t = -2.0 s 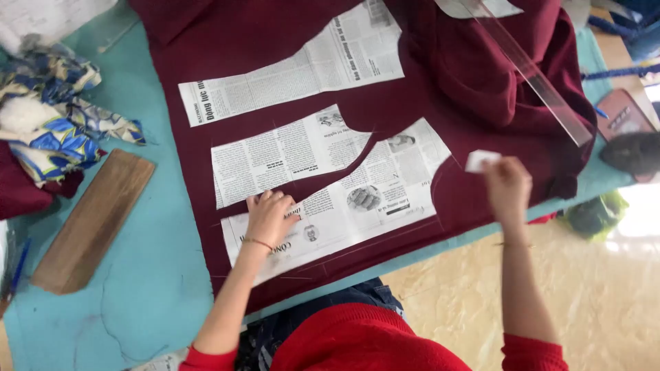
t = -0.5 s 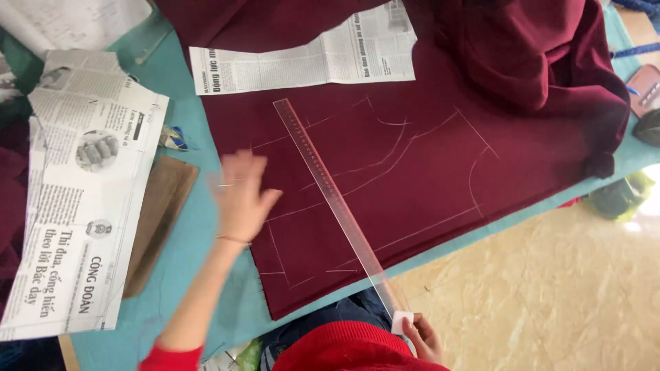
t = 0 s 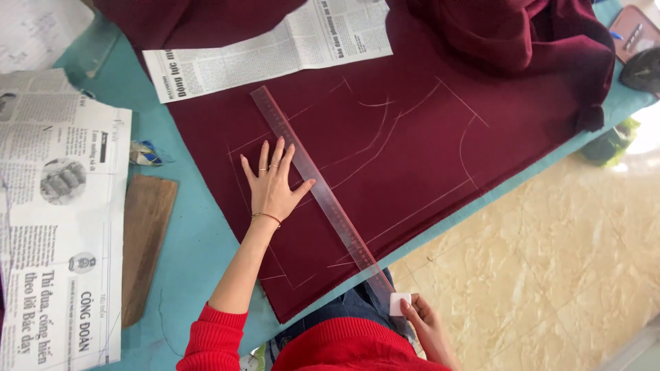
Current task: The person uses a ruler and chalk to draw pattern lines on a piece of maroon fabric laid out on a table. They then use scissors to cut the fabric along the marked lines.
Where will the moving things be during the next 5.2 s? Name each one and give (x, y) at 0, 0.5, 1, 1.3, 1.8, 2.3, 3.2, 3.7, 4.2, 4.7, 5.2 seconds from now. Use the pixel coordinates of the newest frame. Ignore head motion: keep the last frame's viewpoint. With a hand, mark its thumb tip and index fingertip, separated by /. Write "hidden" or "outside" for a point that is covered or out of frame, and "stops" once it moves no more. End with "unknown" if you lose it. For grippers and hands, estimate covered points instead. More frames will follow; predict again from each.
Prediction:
white tailor's chalk: (400, 304) (391, 299) (394, 295) (395, 293) (398, 286) (382, 240) (312, 147) (392, 215) (402, 230) (388, 232) (344, 191)
left hand: (314, 181)/(291, 145) (314, 179)/(291, 144) (315, 181)/(291, 143) (315, 181)/(291, 142) (315, 181)/(292, 143) (314, 182)/(292, 144) (315, 180)/(295, 146) (325, 192)/(293, 145) stops
right hand: (405, 301)/(403, 310) (395, 295)/(390, 302) (399, 292)/(394, 300) (399, 290)/(394, 298) (402, 283)/(400, 294) (383, 241)/(385, 244) (312, 152)/(308, 138) (395, 221)/(392, 202) (405, 235)/(407, 217) (390, 238)/(390, 219) (343, 194)/(341, 177)

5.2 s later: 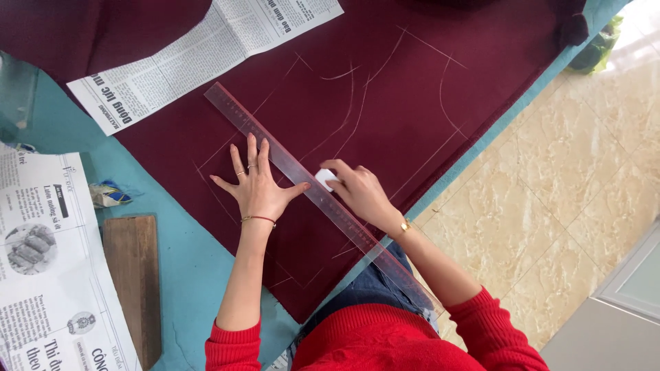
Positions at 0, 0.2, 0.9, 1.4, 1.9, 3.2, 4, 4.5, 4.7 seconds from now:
clear pink ruler: (324, 200) (324, 201) (317, 197) (333, 274) (338, 272) (333, 275) stops
white tailor's chalk: (327, 179) (331, 187) (411, 255) (425, 225) (419, 217) (291, 281) (285, 288) (412, 231) (433, 234)
left hand: (312, 184)/(264, 142) (310, 185)/(265, 142) (308, 191)/(260, 152) (315, 301)/(292, 293) (335, 303)/(304, 299) (352, 299)/(319, 284) (353, 300)/(319, 284) (339, 295)/(314, 285) (317, 291)/(298, 286)
right hand: (327, 183)/(321, 166) (333, 193)/(328, 182) (417, 253)/(413, 263) (428, 217)/(435, 231) (423, 211)/(427, 220) (295, 280)/(279, 279) (289, 287)/(278, 289) (415, 228)/(410, 222) (433, 228)/(434, 229)

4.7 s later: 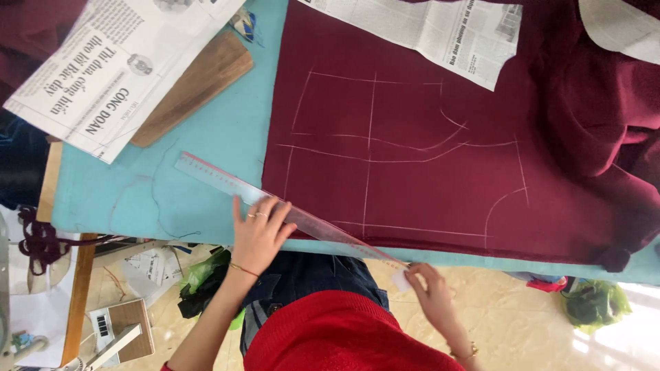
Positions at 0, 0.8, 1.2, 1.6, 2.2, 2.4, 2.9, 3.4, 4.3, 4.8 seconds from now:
clear pink ruler: (313, 226) (384, 218) (389, 217) (389, 218) (392, 216) (392, 218) (393, 218) (386, 217) (394, 219) (386, 218)
white tailor's chalk: (401, 279) (494, 213) (514, 221) (519, 220) (517, 220) (517, 220) (517, 220) (406, 221) (387, 231) (471, 246)
left hand: (295, 224)/(288, 206) (275, 205)/(263, 195) (276, 210)/(262, 200) (277, 208)/(263, 198) (278, 210)/(266, 198) (278, 209)/(266, 198) (277, 207)/(267, 200) (331, 210)/(339, 213) (346, 208)/(370, 217) (329, 213)/(358, 204)
right hand: (407, 274)/(405, 278) (506, 211)/(504, 211) (530, 223)/(526, 222) (534, 222)/(527, 224) (533, 223)/(528, 224) (531, 221)/(527, 222) (532, 222)/(526, 227) (410, 223)/(425, 205) (382, 242)/(378, 241) (471, 247)/(473, 247)

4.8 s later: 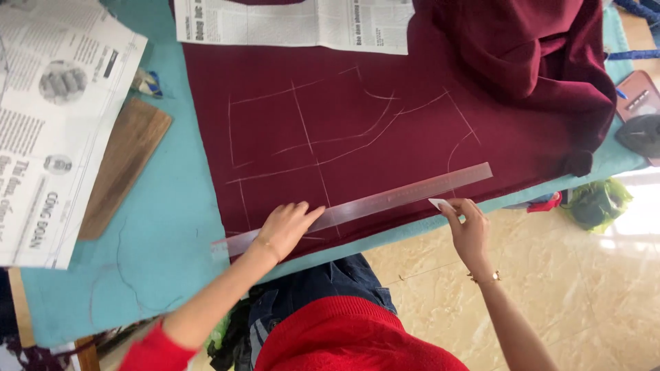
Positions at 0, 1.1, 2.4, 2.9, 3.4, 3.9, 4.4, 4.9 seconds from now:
clear pink ruler: (356, 209) (342, 190) (338, 207) (330, 214) (318, 206) (302, 192) (298, 179) (233, 209)
white tailor's chalk: (440, 205) (474, 133) (410, 99) (401, 111) (385, 130) (364, 143) (317, 158) (349, 137)
left hand: (302, 226)/(325, 207) (216, 239)/(194, 238) (321, 234)/(309, 230) (316, 232)/(311, 230) (303, 219)/(298, 220) (285, 200)/(277, 197) (277, 186)/(269, 183) (218, 216)/(207, 213)
right hand: (440, 206)/(443, 206) (479, 128)/(477, 137) (412, 99)/(409, 98) (406, 104)/(414, 106) (390, 124)/(400, 127) (369, 143)/(372, 145) (319, 159)/(319, 162) (348, 142)/(349, 138)

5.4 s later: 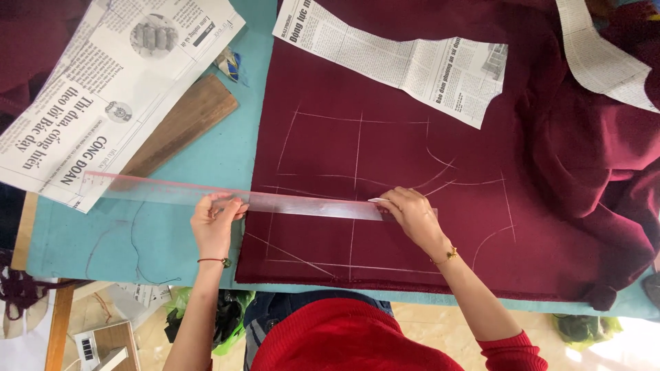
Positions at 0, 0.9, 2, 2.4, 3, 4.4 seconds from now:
clear pink ruler: (263, 202) (265, 195) (205, 182) (196, 179) (220, 185) (300, 210)
white tailor's chalk: (378, 201) (272, 183) (351, 169) (351, 172) (319, 170) (453, 227)
left hand: (239, 201)/(231, 196) (237, 191)/(232, 194) (196, 182)/(185, 185) (196, 176)/(185, 179) (197, 183)/(189, 186) (271, 213)/(276, 216)
right hand: (375, 204)/(377, 206) (271, 185)/(275, 187) (352, 172)/(354, 170) (350, 174)/(351, 175) (319, 173)/(323, 175) (455, 227)/(455, 231)

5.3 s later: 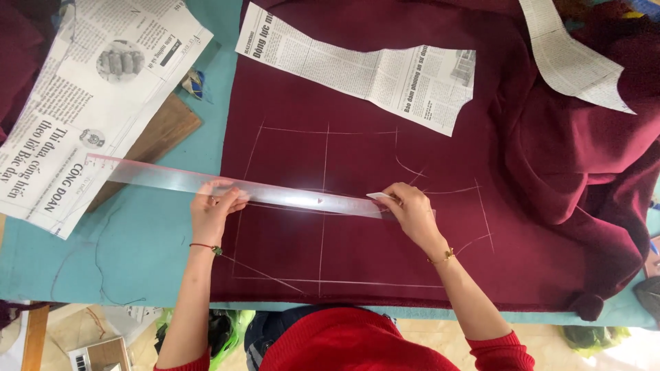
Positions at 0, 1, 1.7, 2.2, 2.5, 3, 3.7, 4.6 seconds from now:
clear pink ruler: (260, 194) (264, 192) (266, 231) (84, 242) (159, 232) (213, 222) (210, 221) (215, 234)
white tailor's chalk: (378, 196) (298, 176) (403, 192) (348, 211) (310, 209) (266, 138) (260, 126) (237, 245)
left hand: (237, 189)/(229, 182) (237, 187)/(233, 184) (225, 233)/(228, 230) outside (149, 190)/(139, 166) (222, 195)/(218, 169) (218, 196)/(215, 170) (226, 199)/(219, 170)
right hand: (375, 201)/(379, 200) (302, 178)/(307, 178) (402, 190)/(403, 192) (347, 213)/(346, 209) (312, 206)/(312, 214) (264, 142)/(271, 122) (261, 124)/(265, 114) (237, 239)/(234, 232)

